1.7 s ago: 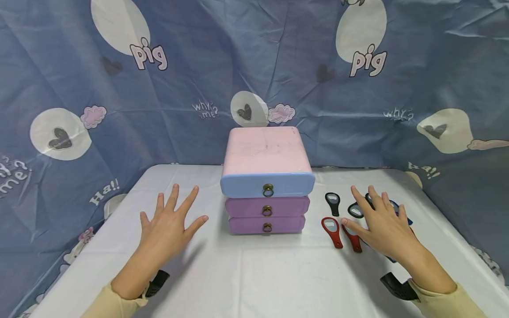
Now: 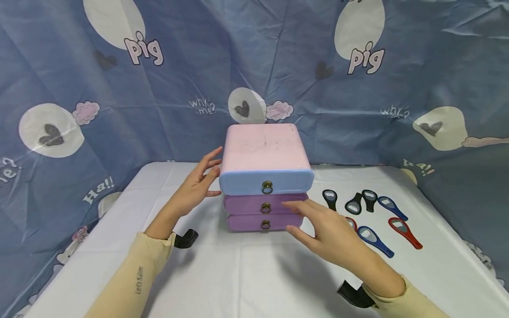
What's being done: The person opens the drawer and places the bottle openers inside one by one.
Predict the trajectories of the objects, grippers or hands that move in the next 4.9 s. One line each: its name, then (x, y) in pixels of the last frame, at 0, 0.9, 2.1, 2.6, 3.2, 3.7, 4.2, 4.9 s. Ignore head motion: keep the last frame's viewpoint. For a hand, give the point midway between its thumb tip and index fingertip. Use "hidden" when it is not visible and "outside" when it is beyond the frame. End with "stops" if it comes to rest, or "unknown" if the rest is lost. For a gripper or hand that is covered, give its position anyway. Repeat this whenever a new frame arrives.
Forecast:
light blue drawer: (266, 181) (266, 181) (266, 181) (266, 181) (268, 189) (268, 198) (270, 208) (270, 213)
right hand: (280, 217) (263, 205) (261, 199) (259, 199) (261, 209) (261, 227) (265, 243) (266, 251)

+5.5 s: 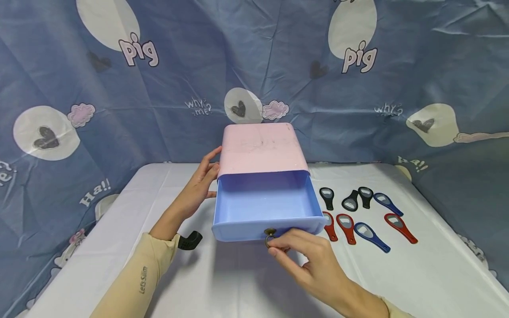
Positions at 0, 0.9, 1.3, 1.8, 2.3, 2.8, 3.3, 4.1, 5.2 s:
right hand: (264, 250) (273, 252) (314, 249) (367, 207) (390, 203) (399, 211) (401, 217) (395, 221) (393, 223)

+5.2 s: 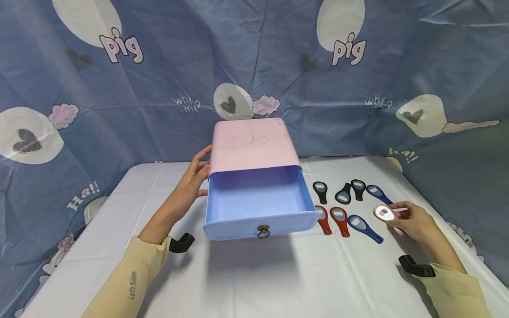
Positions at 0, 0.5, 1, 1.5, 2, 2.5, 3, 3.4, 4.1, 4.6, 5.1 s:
red bottle opener: (390, 216) (390, 219) (388, 217) (381, 210) (375, 196) (359, 178) (342, 164) (329, 159) (300, 159) (285, 163) (266, 169)
right hand: (385, 215) (387, 216) (386, 213) (379, 205) (371, 193) (357, 172) (340, 159) (326, 155) (296, 153) (280, 158) (260, 163)

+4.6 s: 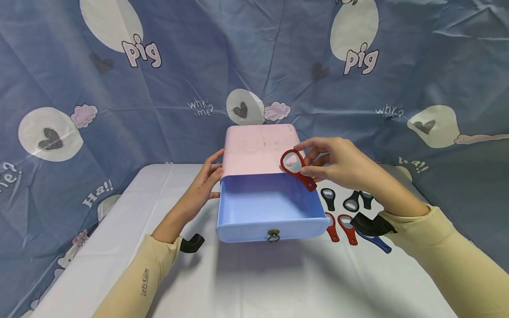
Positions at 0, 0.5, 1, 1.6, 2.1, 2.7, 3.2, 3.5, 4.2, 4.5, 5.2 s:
red bottle opener: (297, 168) (278, 173) (264, 183) (257, 191) (253, 201) (248, 212) stops
right hand: (292, 164) (272, 167) (258, 178) (248, 188) (242, 200) (244, 199) (251, 187) (265, 178) (311, 161) (333, 156) (363, 162)

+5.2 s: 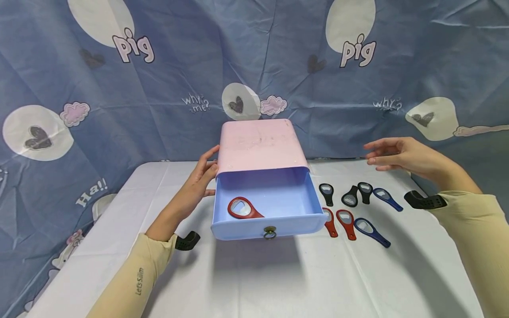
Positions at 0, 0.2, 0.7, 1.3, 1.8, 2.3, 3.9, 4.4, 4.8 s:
blue bottle opener: (387, 198) (387, 198) (387, 198) (387, 198) (387, 198) (387, 198) hidden hidden (392, 180)
right hand: (362, 156) (368, 161) (378, 173) (382, 187) (384, 191) (384, 194) unknown

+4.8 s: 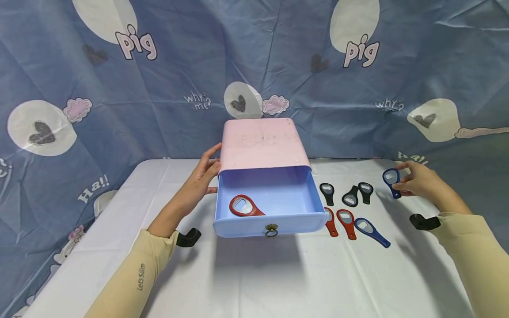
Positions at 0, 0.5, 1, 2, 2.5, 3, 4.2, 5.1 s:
blue bottle opener: (392, 181) (387, 165) (370, 155) (325, 164) (301, 174) (281, 188) (274, 204) (274, 204)
right hand: (391, 177) (385, 162) (365, 152) (321, 159) (295, 169) (273, 184) (270, 190) (266, 216)

